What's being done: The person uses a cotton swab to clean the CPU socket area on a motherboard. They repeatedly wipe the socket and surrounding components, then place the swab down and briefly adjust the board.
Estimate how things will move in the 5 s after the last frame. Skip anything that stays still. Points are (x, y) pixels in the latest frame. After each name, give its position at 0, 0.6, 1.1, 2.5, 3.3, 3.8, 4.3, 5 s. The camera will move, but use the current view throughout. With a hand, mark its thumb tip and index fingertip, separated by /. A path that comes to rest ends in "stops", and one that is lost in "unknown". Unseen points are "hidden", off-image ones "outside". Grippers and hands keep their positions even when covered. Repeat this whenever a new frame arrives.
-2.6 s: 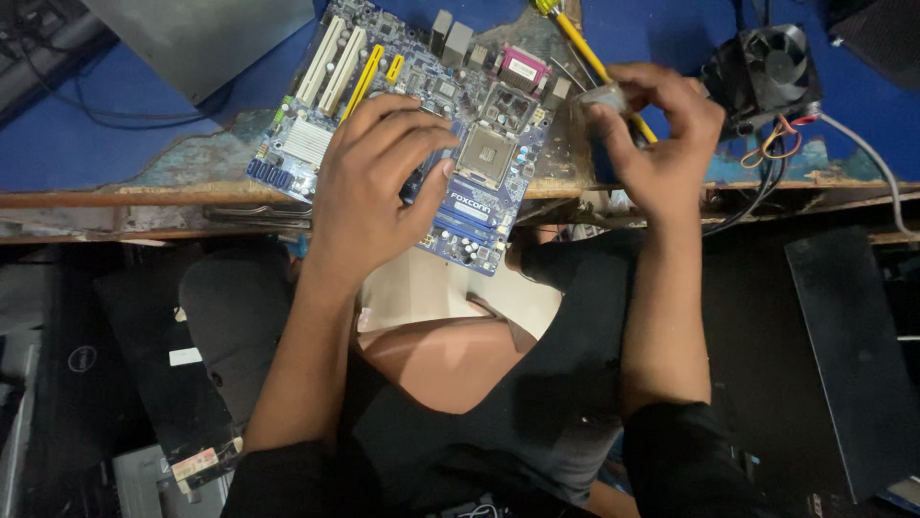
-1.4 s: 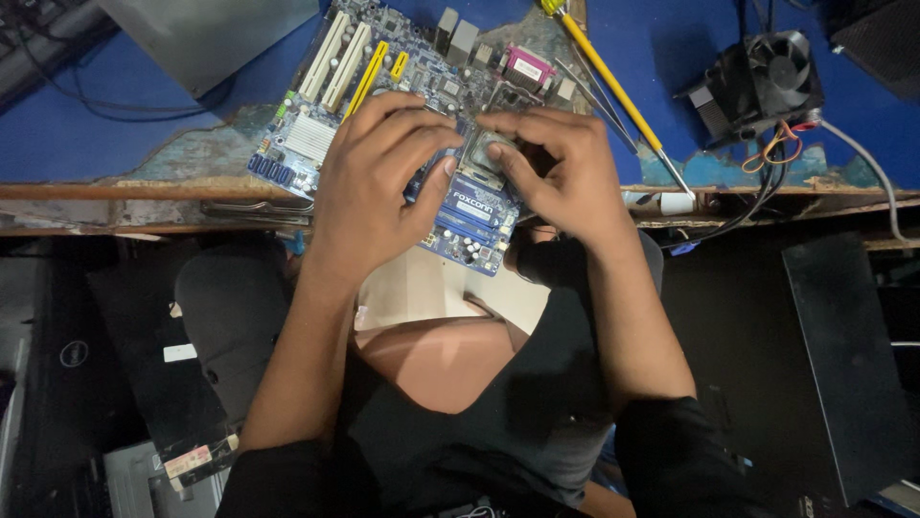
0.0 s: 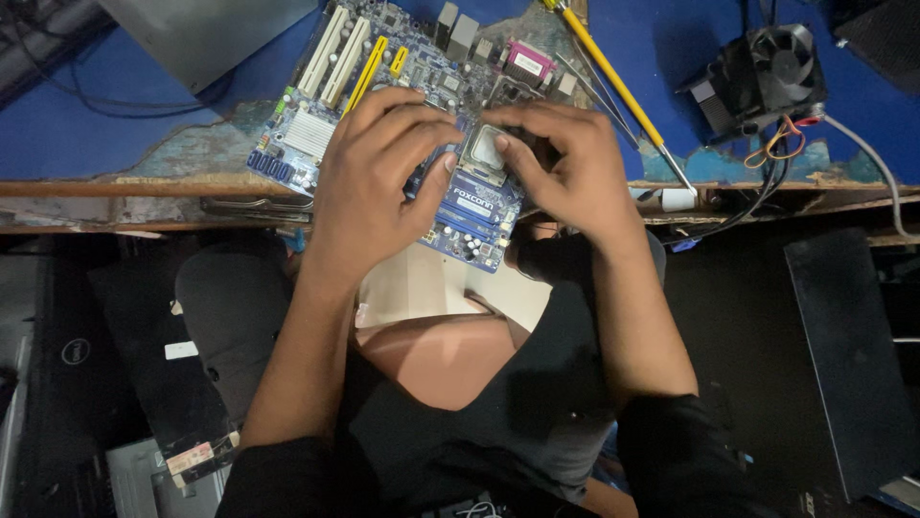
left hand: (449, 157)/(452, 136) (448, 158)/(452, 138) (450, 158)/(454, 138) (438, 152)/(453, 139) (420, 158)/(453, 129) (414, 155)/(451, 119) (416, 159)/(449, 120) (412, 163)/(452, 103)
right hand: (500, 145)/(487, 114) (507, 150)/(495, 124) (508, 152)/(495, 143) (529, 129)/(522, 105) (472, 215)/(487, 184) (461, 214)/(470, 164) (476, 138)/(476, 119) (477, 113)/(524, 17)

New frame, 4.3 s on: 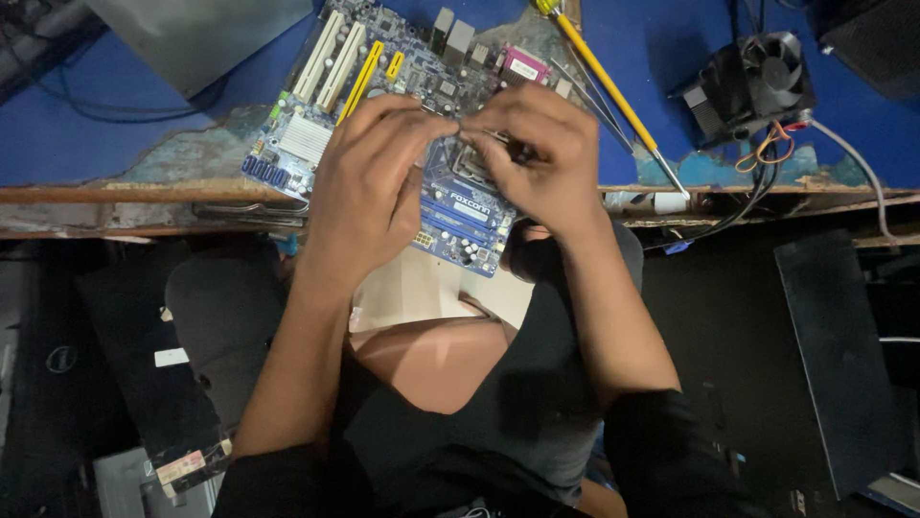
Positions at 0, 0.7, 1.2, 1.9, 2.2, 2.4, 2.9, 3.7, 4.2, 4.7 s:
blue Foxconn motherboard: (408, 135) (406, 132) (409, 127) (415, 126) (411, 125) (408, 126) (406, 127) (445, 135) (507, 217) (433, 337)
left hand: (411, 161)/(445, 122) (407, 164)/(448, 104) (410, 161)/(452, 96) (423, 151)/(449, 101) (420, 151)/(451, 102) (419, 152)/(449, 103) (417, 157)/(453, 103) (427, 149)/(452, 104) (433, 154)/(438, 94) (444, 116)/(419, 50)
right hand: (472, 140)/(471, 121) (471, 114)/(519, 18) (479, 105)/outside (481, 139)/(481, 130) (477, 132)/(472, 121) (479, 133)/(471, 122) (478, 135)/(480, 126) (468, 146)/(473, 142) (504, 116)/(480, 94) (533, 91)/(528, 71)

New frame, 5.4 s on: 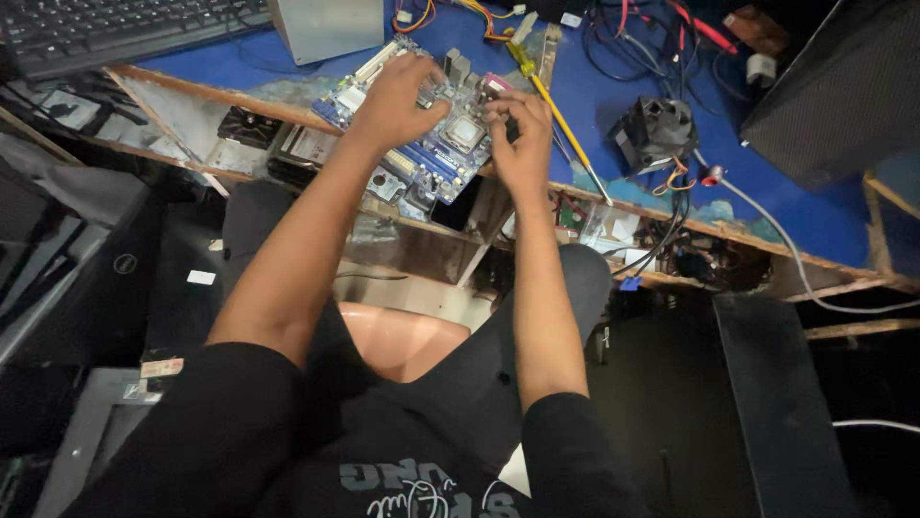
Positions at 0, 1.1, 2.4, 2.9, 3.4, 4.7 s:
left hand: (442, 105)/(435, 83) (430, 78)/(426, 72) (427, 73)/(420, 63) stops
right hand: (493, 115)/(491, 106) (467, 146)/(462, 134) (473, 124)/(466, 107) (471, 123)/(464, 106) (469, 121)/(464, 105) (467, 121)/(465, 93)

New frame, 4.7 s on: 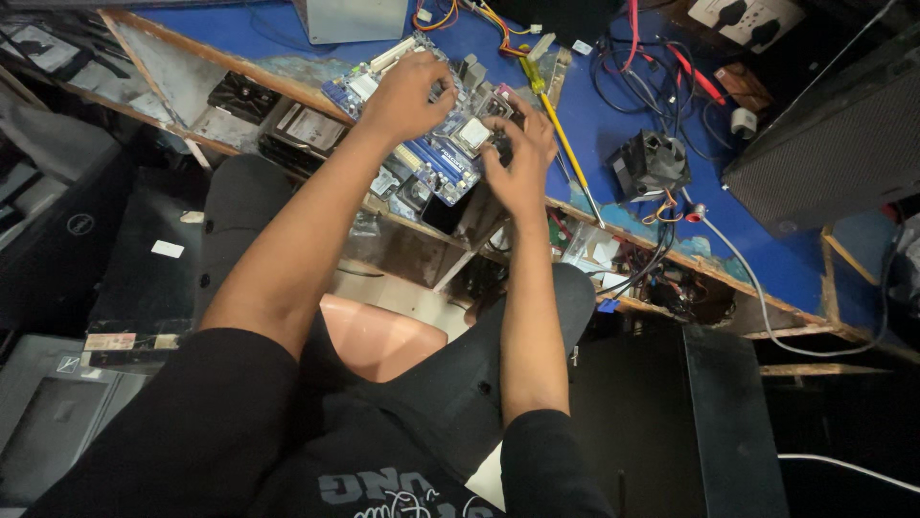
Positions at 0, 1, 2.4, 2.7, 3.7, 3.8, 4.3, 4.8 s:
left hand: (449, 95)/(443, 90) (450, 95)/(443, 89) (448, 98)/(442, 87) (447, 96)/(440, 91) (436, 85)/(441, 87) (436, 84)/(441, 86) (437, 86)/(441, 85) (442, 76)/(441, 76)
right hand: (484, 150)/(487, 124) (478, 153)/(466, 139) (493, 141)/(498, 117) (482, 146)/(480, 137) (489, 137)/(473, 135) (483, 140)/(467, 143) stops

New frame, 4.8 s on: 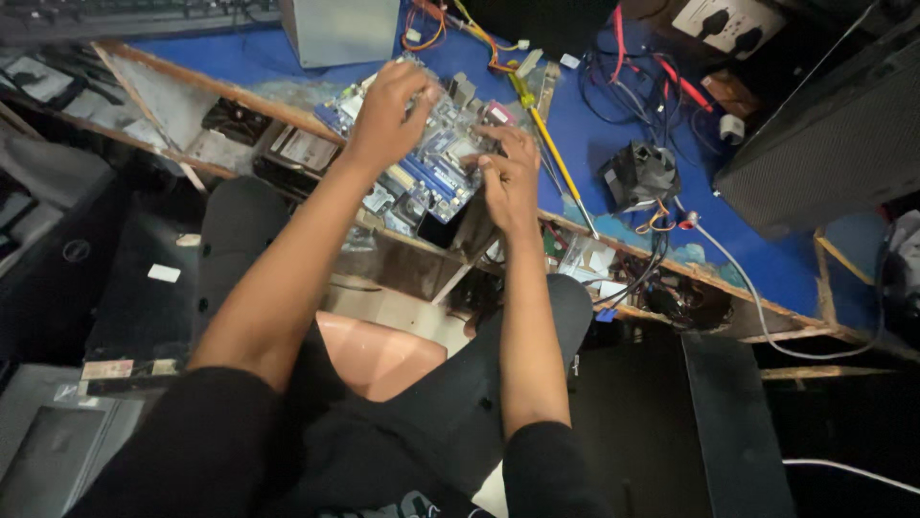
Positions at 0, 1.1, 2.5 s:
left hand: (431, 92)/(431, 92) (451, 133)/(451, 122) (448, 131)/(456, 81)
right hand: (479, 158)/(463, 160) (496, 158)/(476, 156) (495, 152)/(513, 114)

